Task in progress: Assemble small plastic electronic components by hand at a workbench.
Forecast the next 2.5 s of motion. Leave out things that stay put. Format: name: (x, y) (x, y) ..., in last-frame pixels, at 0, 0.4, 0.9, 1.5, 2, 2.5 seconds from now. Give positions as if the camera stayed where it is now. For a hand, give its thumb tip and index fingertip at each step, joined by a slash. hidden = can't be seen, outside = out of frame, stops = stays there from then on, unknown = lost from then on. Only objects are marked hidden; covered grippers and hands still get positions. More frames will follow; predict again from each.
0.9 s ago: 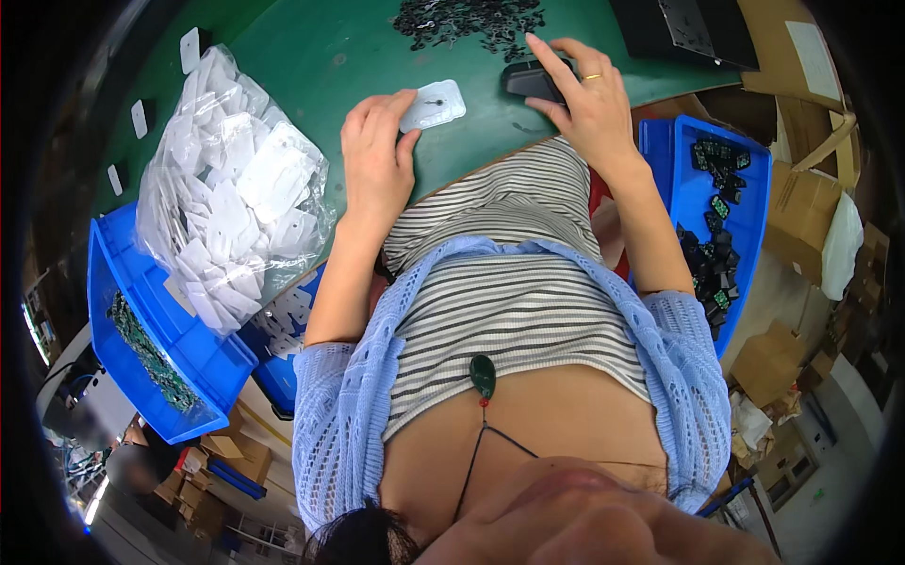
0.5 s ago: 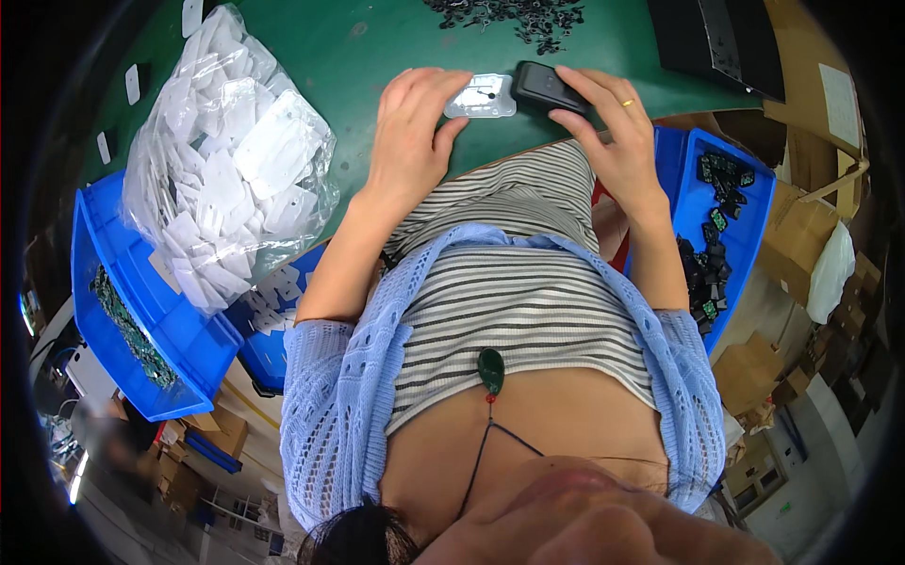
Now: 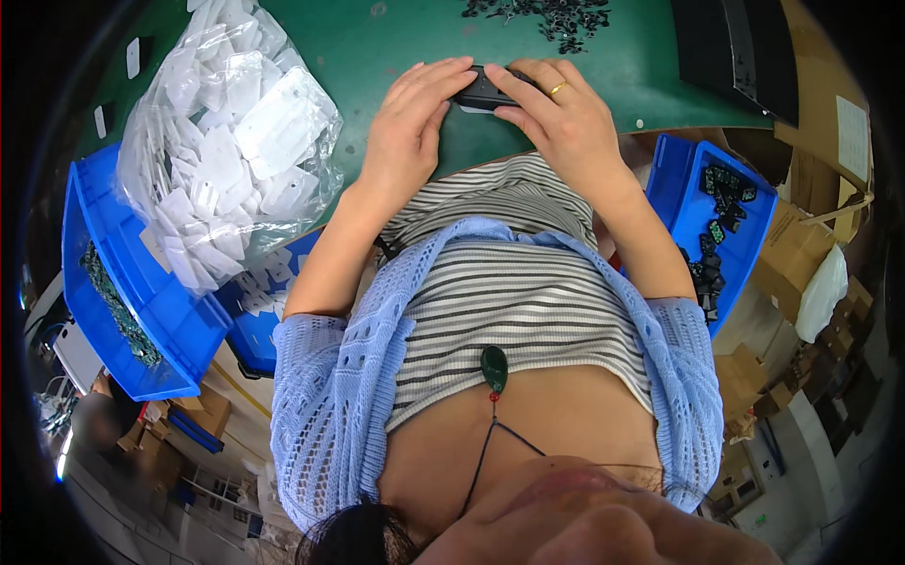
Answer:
white plastic cover plate: (475, 107) (482, 97) (492, 83) (505, 65) hidden hidden
black plastic device housing: (491, 88) (496, 95) (495, 94) (504, 58) hidden hidden
left hand: (446, 98)/(474, 72) (435, 114)/(469, 88) (456, 127)/(473, 84) (499, 75)/(488, 63) outside outside
right hand: (506, 112)/(494, 72) (516, 114)/(496, 77) (516, 107)/(491, 75) (538, 45)/(516, 12) (592, 21)/(589, 4) (572, 32)/(583, 25)

